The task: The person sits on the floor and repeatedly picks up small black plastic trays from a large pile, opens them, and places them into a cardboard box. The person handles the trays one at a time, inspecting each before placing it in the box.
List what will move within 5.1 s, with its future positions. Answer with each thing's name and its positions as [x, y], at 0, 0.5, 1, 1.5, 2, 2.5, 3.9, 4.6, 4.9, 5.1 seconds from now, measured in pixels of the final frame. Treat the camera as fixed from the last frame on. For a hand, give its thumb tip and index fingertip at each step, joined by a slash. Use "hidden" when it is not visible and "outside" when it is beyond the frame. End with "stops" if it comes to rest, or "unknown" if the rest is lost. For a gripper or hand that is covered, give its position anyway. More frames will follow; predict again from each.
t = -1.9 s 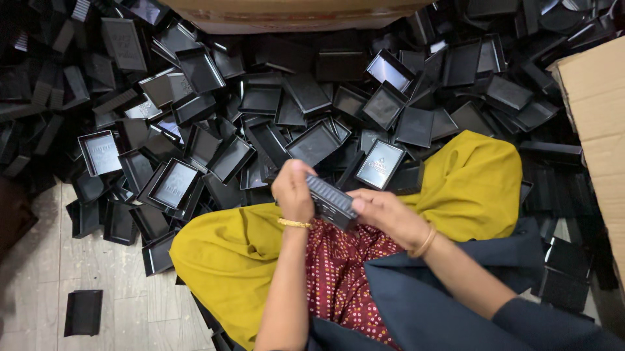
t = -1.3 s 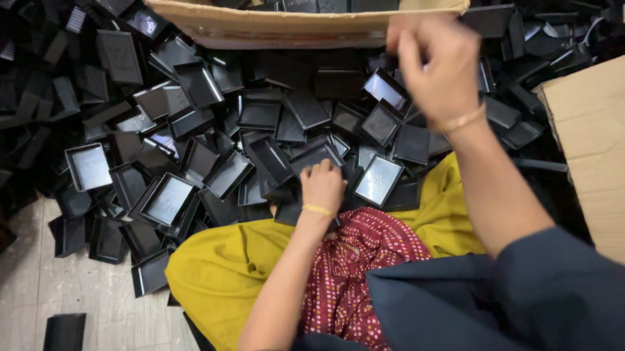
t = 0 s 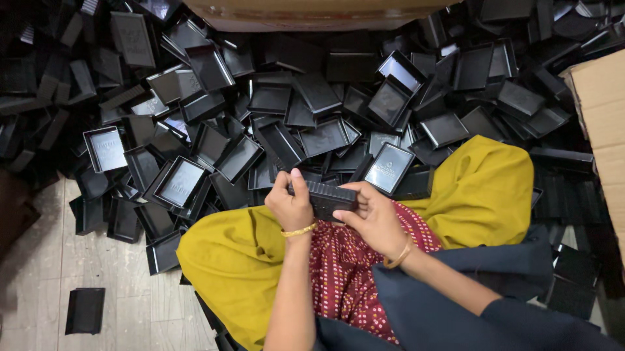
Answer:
black plastic tray: [279, 144] [285, 154] [318, 179] [337, 172] [316, 198] hidden hidden hidden hidden hidden
black plastic tray lid: [388, 169] [388, 169] [390, 173] [345, 172] [316, 208] hidden hidden hidden hidden hidden
black plastic tray: hidden hidden hidden hidden [323, 139] [340, 147] [321, 182] hidden hidden hidden
black plastic tray: hidden hidden hidden hidden hidden hidden hidden [288, 137] [307, 177] [314, 175]
black plastic tray lid: hidden hidden hidden hidden hidden hidden [339, 137] [334, 140] [333, 163] [343, 169]
left hand: [296, 170]/[295, 188] [274, 152]/[254, 135] [282, 153]/[309, 139] [320, 148]/[333, 138] [278, 175]/[287, 188] [335, 155]/[333, 144] [294, 154]/[289, 170] [294, 143]/[272, 127] [279, 161]/[292, 135] [286, 153]/[309, 141]
right hand: [335, 216]/[337, 191] [370, 98]/[363, 94] [409, 172]/[377, 154] [342, 184]/[348, 167] [329, 216]/[329, 197] [367, 154]/[356, 144] [328, 201]/[329, 182] [342, 163]/[344, 146] [358, 172]/[350, 166] [341, 195]/[355, 168]

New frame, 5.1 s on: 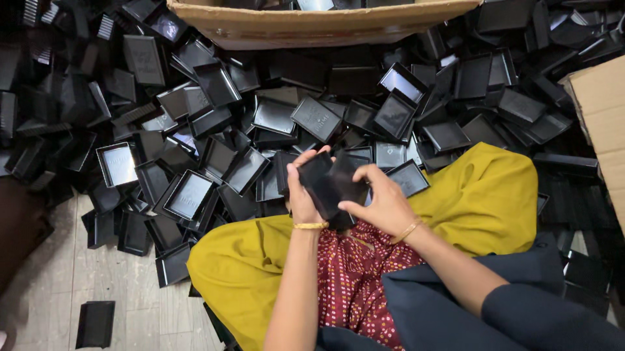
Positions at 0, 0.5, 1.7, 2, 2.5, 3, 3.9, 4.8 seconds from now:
black plastic tray: [318, 185] [332, 205] hidden hidden hidden hidden hidden hidden
black plastic tray lid: [347, 178] [339, 200] hidden hidden hidden hidden hidden hidden
black plastic tray: hidden hidden [291, 183] [329, 195] [329, 192] [315, 188] hidden hidden
black plastic tray lid: hidden hidden [364, 152] [352, 173] [339, 187] [319, 184] hidden hidden
black plastic tray: hidden hidden hidden hidden hidden hidden [298, 182] [321, 191]
black plastic tray lid: hidden hidden hidden hidden hidden hidden [318, 174] [326, 187]
left hand: [291, 165]/[313, 152] [302, 163]/[324, 168] [276, 169]/[283, 150] [303, 170]/[324, 154] [302, 170]/[324, 155] [275, 169]/[294, 171] [263, 159]/[287, 140] [298, 166]/[308, 162]
right hand: [346, 204]/[359, 178] [340, 203]/[327, 200] [378, 174]/[379, 151] [339, 200]/[353, 180] [339, 210]/[342, 175] [327, 202]/[328, 177] [332, 200]/[330, 164] [341, 200]/[326, 184]

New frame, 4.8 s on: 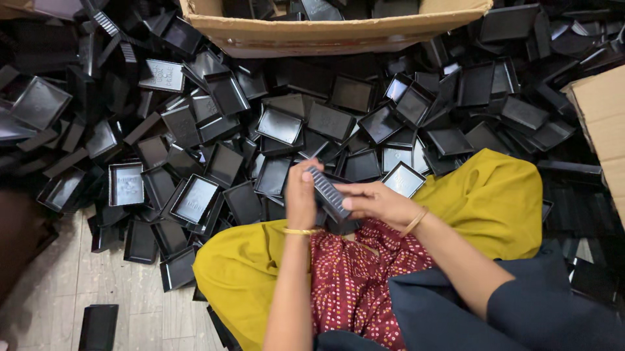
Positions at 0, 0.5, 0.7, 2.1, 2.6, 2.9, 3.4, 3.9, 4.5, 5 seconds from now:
black plastic tray: [325, 197] [304, 104] hidden hidden hidden hidden hidden hidden hidden hidden
black plastic tray lid: [330, 193] [307, 98] hidden hidden hidden hidden hidden hidden hidden hidden
black plastic tray: [279, 126] [279, 126] [280, 127] [341, 193] [326, 186] [323, 178] [320, 182] hidden hidden hidden
black plastic tray lid: hidden hidden hidden [354, 174] [345, 167] [331, 173] [323, 192] hidden hidden hidden
black plastic tray: hidden hidden hidden hidden hidden hidden [304, 143] [304, 143] [312, 149] [289, 187]
left hand: [303, 172]/[313, 168] [283, 153]/[288, 157] [299, 145]/[294, 148] [322, 169]/[336, 153] [299, 162]/[322, 151] [297, 160]/[315, 148] [297, 159]/[297, 173] [343, 175]/[332, 155] [329, 167]/[306, 140] [274, 192]/[262, 154]
right hand: [345, 205]/[331, 190] [334, 136]/[348, 130] [323, 101]/[323, 95] [358, 162]/[357, 154] [344, 194]/[335, 155] [331, 194]/[334, 153] [335, 204]/[337, 185] [368, 37]/[369, 26] [390, 156]/[380, 138] [362, 203]/[352, 177]

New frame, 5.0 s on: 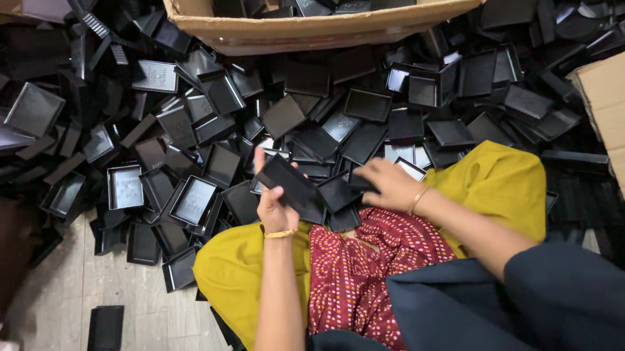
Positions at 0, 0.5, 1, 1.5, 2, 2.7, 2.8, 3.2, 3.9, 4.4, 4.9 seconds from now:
black plastic tray: [289, 185] [327, 192] [323, 189] [321, 185] [333, 200] hidden hidden hidden hidden hidden hidden
black plastic tray lid: [361, 179] [345, 171] [332, 184] [331, 180] [340, 202] hidden hidden hidden hidden hidden hidden
black plastic tray: hidden hidden hidden hidden hidden [221, 133] [231, 131] [257, 180] [316, 195] [309, 194] [310, 125]
black plastic tray lid: hidden hidden hidden hidden hidden hidden hidden [325, 146] [323, 192] [317, 195] [314, 122]
left hand: [275, 191]/[261, 152] [295, 165]/[320, 146] [289, 167]/[304, 148] [291, 166]/[307, 144] [319, 169]/[314, 172] [245, 141]/[241, 134] [245, 140]/[240, 132] [227, 175]/[240, 158] [295, 170]/[302, 162] [288, 169]/[301, 165] [179, 137]/[192, 102]
right hand: [365, 198]/[354, 172] [348, 196]/[349, 156] [329, 211]/[338, 168] [326, 206]/[337, 157] [344, 189]/[333, 205] [333, 155]/[322, 139] [337, 161]/[322, 141] [315, 168]/[319, 148] [326, 209]/[327, 173] [319, 201]/[316, 184] [336, 141]/[340, 127]

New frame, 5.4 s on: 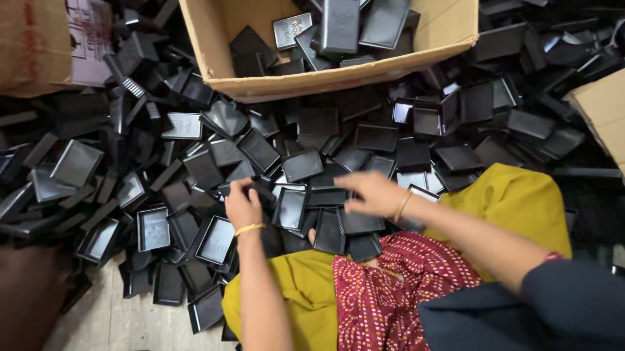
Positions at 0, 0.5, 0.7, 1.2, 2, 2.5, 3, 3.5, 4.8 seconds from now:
black plastic tray: [249, 192] [283, 214] [304, 211] [319, 225] hidden hidden hidden hidden hidden
black plastic tray lid: hidden [326, 171] [316, 197] [325, 221] hidden hidden hidden hidden hidden
black plastic tray: hidden hidden hidden hidden [241, 181] [304, 207] [323, 225] [334, 239] hidden
black plastic tray lid: hidden hidden hidden hidden hidden [349, 161] [331, 196] [339, 235] hidden
left hand: [254, 189]/[250, 182] [274, 216]/[267, 194] [285, 205]/[286, 183] [297, 203]/[308, 195] [241, 200]/[239, 172] [289, 212]/[285, 197] [301, 207]/[308, 195] [312, 208]/[316, 211] [295, 200]/[298, 185]
right hand: [343, 198]/[336, 178] [330, 193]/[329, 161] [318, 215]/[318, 174] [324, 227]/[321, 210] [347, 106]/[337, 108] [355, 164]/[349, 153] [336, 221]/[334, 182] [332, 226]/[324, 223] [339, 208]/[339, 177]

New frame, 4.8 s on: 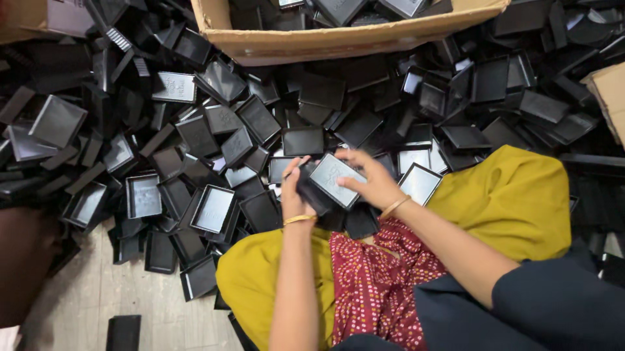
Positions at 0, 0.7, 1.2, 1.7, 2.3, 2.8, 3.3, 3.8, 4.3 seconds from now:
black plastic tray: [314, 193] [318, 184] [329, 202] hidden hidden hidden hidden hidden hidden
black plastic tray lid: [337, 180] [326, 179] [333, 195] hidden hidden hidden hidden hidden hidden
black plastic tray: hidden hidden hidden [326, 205] [311, 201] [312, 194] [316, 198] hidden hidden
black plastic tray lid: hidden hidden hidden hidden [361, 147] [325, 186] [321, 207] hidden hidden
black plastic tray: hidden hidden hidden [357, 186] [357, 186] [357, 186] [357, 186] [359, 186] [295, 186]
left hand: [292, 173]/[296, 159] [286, 170]/[304, 154] [299, 164]/[306, 169] [319, 185]/[304, 177] [303, 188]/[302, 177] [284, 178]/[304, 164] [280, 181]/[294, 186] [362, 172]/[361, 162] [291, 185]/[284, 165]
right hand: [338, 184]/[339, 152] [326, 198]/[327, 166] [332, 188]/[326, 182] [376, 8]/[363, 18] [364, 163]/[368, 152] [329, 208]/[330, 177] [331, 214]/[335, 200] [381, 62]/[376, 59] [367, 144]/[346, 126]

